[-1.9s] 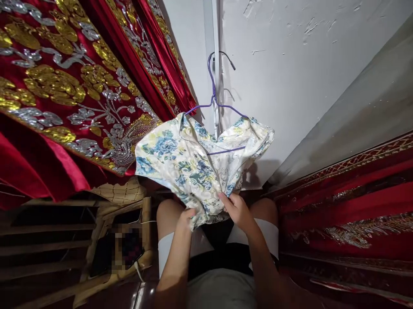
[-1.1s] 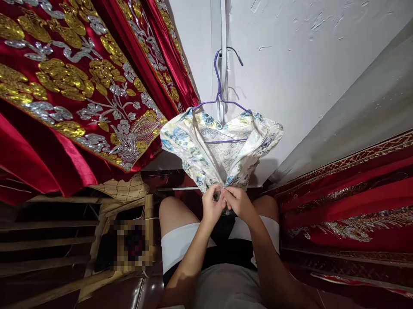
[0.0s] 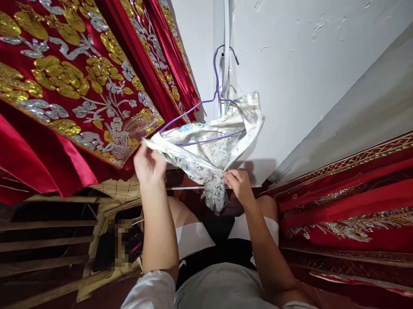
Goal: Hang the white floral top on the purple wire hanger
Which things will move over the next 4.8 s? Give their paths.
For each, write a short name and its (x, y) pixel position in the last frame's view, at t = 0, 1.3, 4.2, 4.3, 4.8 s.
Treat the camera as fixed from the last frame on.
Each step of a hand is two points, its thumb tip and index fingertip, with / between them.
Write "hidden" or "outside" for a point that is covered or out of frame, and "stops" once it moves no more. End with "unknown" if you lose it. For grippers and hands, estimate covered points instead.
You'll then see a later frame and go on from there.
white floral top: (213, 150) (216, 176) (222, 152) (217, 152) (210, 161)
purple wire hanger: (216, 110) (216, 110) (252, 78) (232, 88) (233, 107)
right hand: (223, 173)/(227, 185) (238, 148)/(230, 145) (312, 117)/(293, 122) (299, 118)/(281, 125) (227, 188)/(225, 201)

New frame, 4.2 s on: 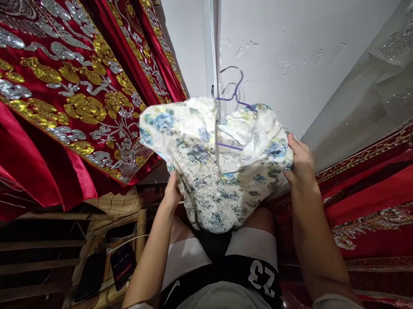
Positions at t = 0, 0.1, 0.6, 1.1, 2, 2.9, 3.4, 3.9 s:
white floral top: (215, 165) (211, 166) (204, 174) (212, 165) (217, 173) (209, 158) (223, 190) (235, 221)
purple wire hanger: (234, 106) (218, 115) (220, 129) stops
right hand: (287, 135)/(275, 138) (277, 136)/(265, 141) (221, 200)/(219, 213) (211, 200)/(212, 216) (221, 146)/(220, 160) (217, 167)/(222, 178) (226, 196)/(227, 207) (227, 211)/(234, 206)

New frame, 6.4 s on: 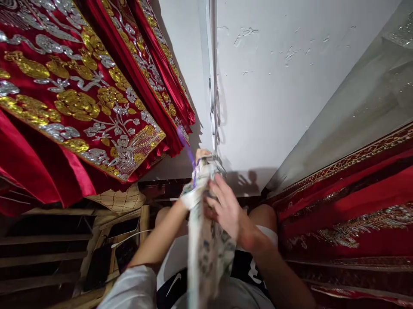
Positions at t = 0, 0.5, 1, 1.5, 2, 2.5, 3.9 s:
white floral top: (206, 236) (199, 164) (202, 173) (214, 163) (217, 165) (210, 160) (216, 188)
right hand: (235, 238)/(215, 181) (242, 203)/(225, 211) (216, 202)/(220, 216) (215, 191)/(216, 201) (214, 141)/(213, 155) (218, 187)/(221, 197) (227, 156)/(218, 150)

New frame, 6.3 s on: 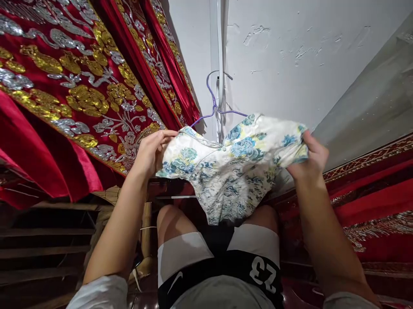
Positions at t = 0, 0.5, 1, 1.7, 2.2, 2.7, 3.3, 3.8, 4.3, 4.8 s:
white floral top: (229, 165) (182, 211) (216, 163) (213, 168) (207, 168) (223, 161) (219, 164) (220, 174) (220, 212) (227, 187)
purple wire hanger: (215, 114) (160, 172) (248, 111) (226, 122) stops
left hand: (166, 131)/(175, 135) (174, 126)/(186, 147) (181, 156)/(196, 157) (216, 205)/(211, 192) (206, 200)/(188, 193) (219, 201)/(222, 202) (210, 131)/(211, 134) (180, 174)/(184, 177) (223, 188)/(227, 191) (209, 204)/(211, 203)
right hand: (305, 126)/(278, 121) (225, 194)/(215, 162) (262, 159)/(274, 129) (222, 200)/(227, 211) (223, 200)/(227, 213) (225, 138)/(225, 150) (221, 149)/(224, 161) (218, 198)/(223, 210) (225, 180)/(216, 193) (237, 144)/(234, 144)

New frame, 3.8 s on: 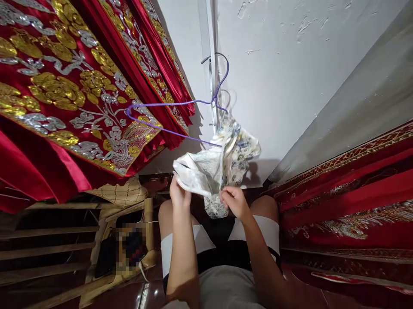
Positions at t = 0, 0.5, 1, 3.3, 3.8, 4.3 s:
white floral top: (218, 167) (219, 206) (226, 181) hidden (199, 163) (202, 166)
purple wire hanger: (208, 113) (208, 113) (208, 113) hidden hidden (199, 118)
left hand: (177, 169)/(181, 172) (221, 182)/(225, 185) (208, 198)/(210, 197) unknown
right hand: (217, 192)/(222, 203) (223, 174)/(215, 187) (234, 136)/(231, 135) (215, 290)/(203, 181) (232, 197)/(220, 200) (220, 193)/(224, 205)

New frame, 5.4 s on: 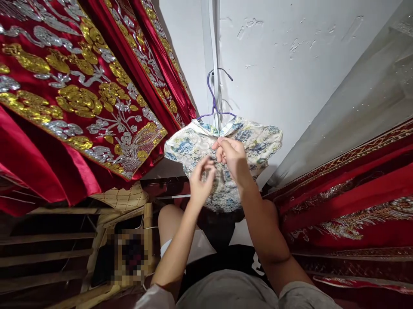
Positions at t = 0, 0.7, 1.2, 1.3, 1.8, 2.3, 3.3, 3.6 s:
white floral top: (223, 159) (210, 155) (227, 172) (227, 173) (229, 204) (213, 193) (214, 174) (213, 169)
left hand: (215, 170)/(213, 158) (149, 129)/(154, 132) (186, 175)/(189, 176) (189, 179)/(191, 185) (237, 199)/(237, 193) (186, 197)/(186, 201) (174, 124)/(176, 130) unknown
right hand: (216, 135)/(213, 148) (220, 174)/(220, 183) (223, 203)/(225, 214) (221, 204)/(226, 214) (228, 185)/(218, 194) (231, 153)/(222, 144) (254, 138)/(254, 136) (267, 131)/(257, 143)

